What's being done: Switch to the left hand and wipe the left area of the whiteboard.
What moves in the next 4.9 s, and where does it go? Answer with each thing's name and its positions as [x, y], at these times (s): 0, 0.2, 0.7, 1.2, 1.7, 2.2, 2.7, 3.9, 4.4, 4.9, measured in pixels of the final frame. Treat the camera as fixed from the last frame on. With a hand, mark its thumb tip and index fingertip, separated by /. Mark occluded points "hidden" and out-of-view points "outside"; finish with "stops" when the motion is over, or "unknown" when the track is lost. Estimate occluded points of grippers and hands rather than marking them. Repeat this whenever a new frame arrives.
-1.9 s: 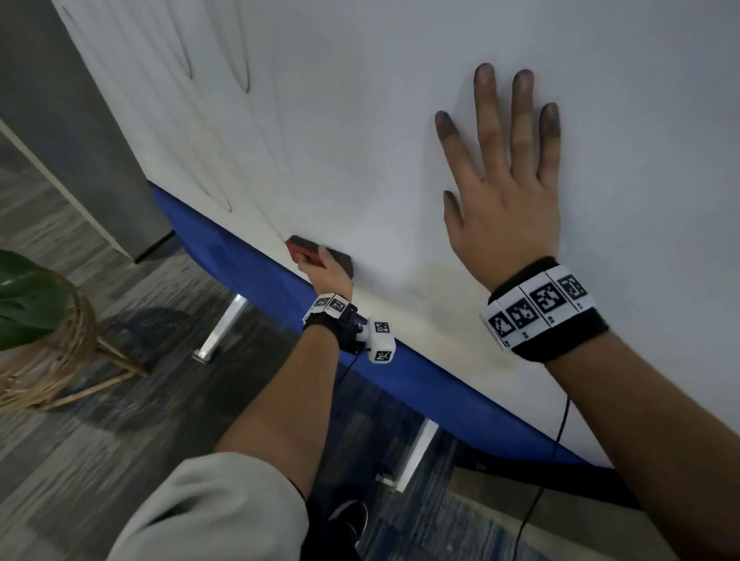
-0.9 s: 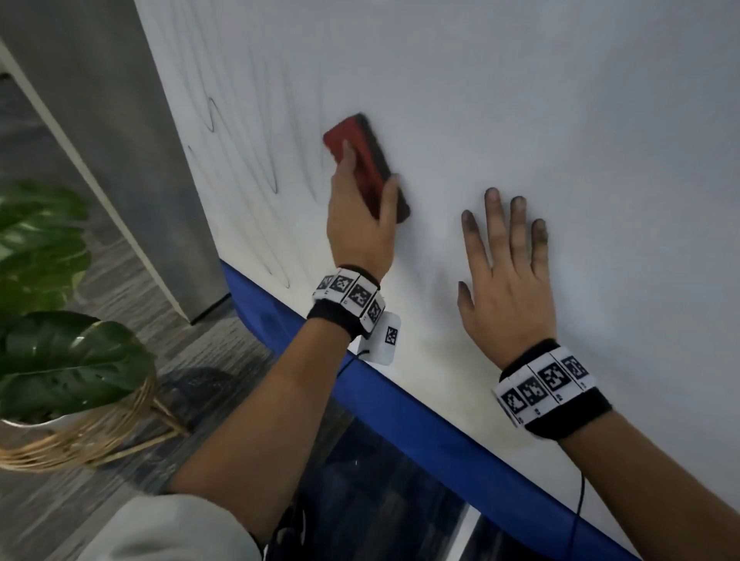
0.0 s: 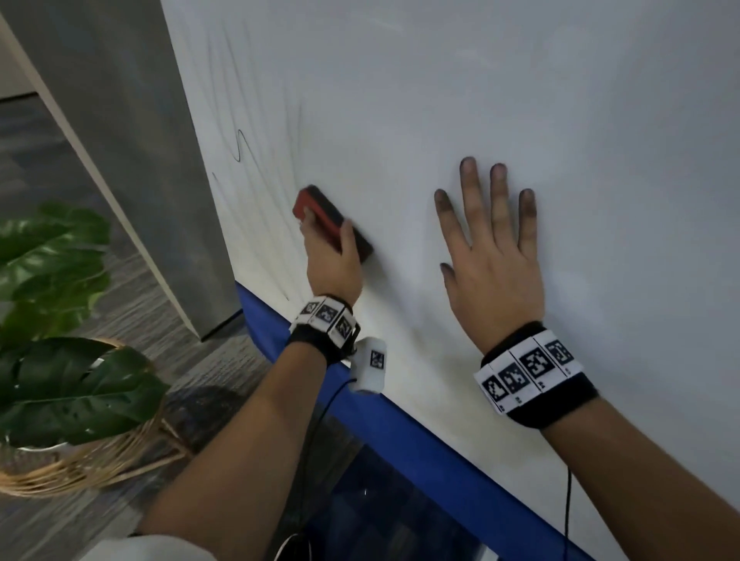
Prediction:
red and black board eraser: [332, 223] [355, 181] [364, 345] [355, 292] [341, 283] [317, 301] [311, 270] [302, 229] [297, 70] [261, 30]
left hand: [348, 218]/[314, 208] [374, 186]/[331, 162] [367, 333]/[350, 340] [360, 299]/[332, 289] [350, 290]/[320, 276] [324, 297]/[299, 292] [320, 271]/[294, 262] [309, 222]/[280, 218] [315, 76]/[268, 49] [272, 44]/outside
right hand: [467, 253]/[455, 184] [461, 253]/[451, 188] [464, 284]/[451, 230] [469, 291]/[450, 244] [431, 310]/[399, 280] [421, 316]/[384, 275] [427, 320]/[392, 279] [429, 241]/[414, 184] [428, 245]/[412, 188] [381, 184]/[362, 129]

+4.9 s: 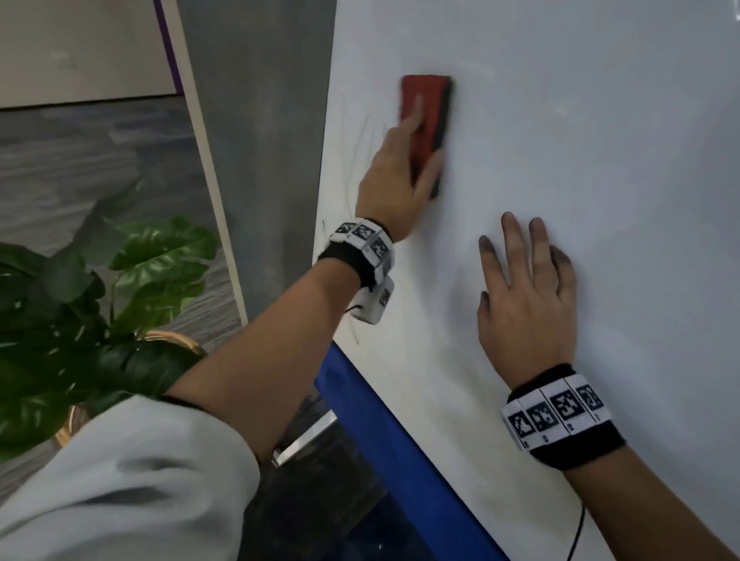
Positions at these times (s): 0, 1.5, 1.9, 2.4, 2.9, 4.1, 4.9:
red and black board eraser: [424, 134] [427, 190] [341, 209] [344, 230] [337, 238] [361, 248] [355, 271]
left hand: [433, 148]/[407, 103] [426, 215]/[410, 172] [348, 208]/[321, 196] [352, 231]/[325, 215] [345, 243]/[320, 226] [372, 253]/[344, 236] [360, 275]/[337, 262]
right hand: [505, 288]/[501, 237] [463, 278]/[456, 226] [467, 286]/[453, 235] [465, 289]/[452, 242] [462, 292]/[447, 245] [459, 317]/[439, 279] [452, 337]/[437, 299]

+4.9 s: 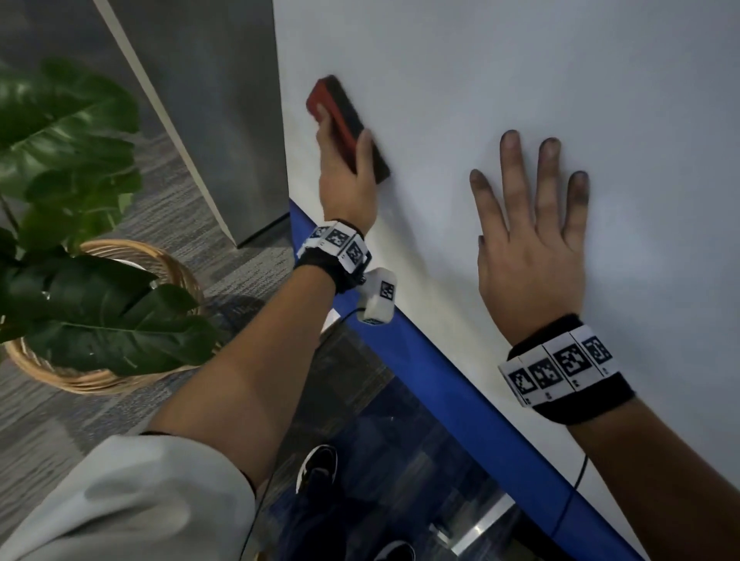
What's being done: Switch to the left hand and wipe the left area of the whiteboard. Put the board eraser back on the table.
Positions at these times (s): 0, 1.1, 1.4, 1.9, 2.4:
red and black board eraser: [348, 131] [440, 367] [513, 367] hidden outside
left hand: [357, 136]/[319, 118] [450, 356]/[427, 343] [544, 388]/[495, 344] unknown
right hand: [508, 223]/[493, 162] [600, 418]/[569, 369] [645, 521]/[641, 464] unknown

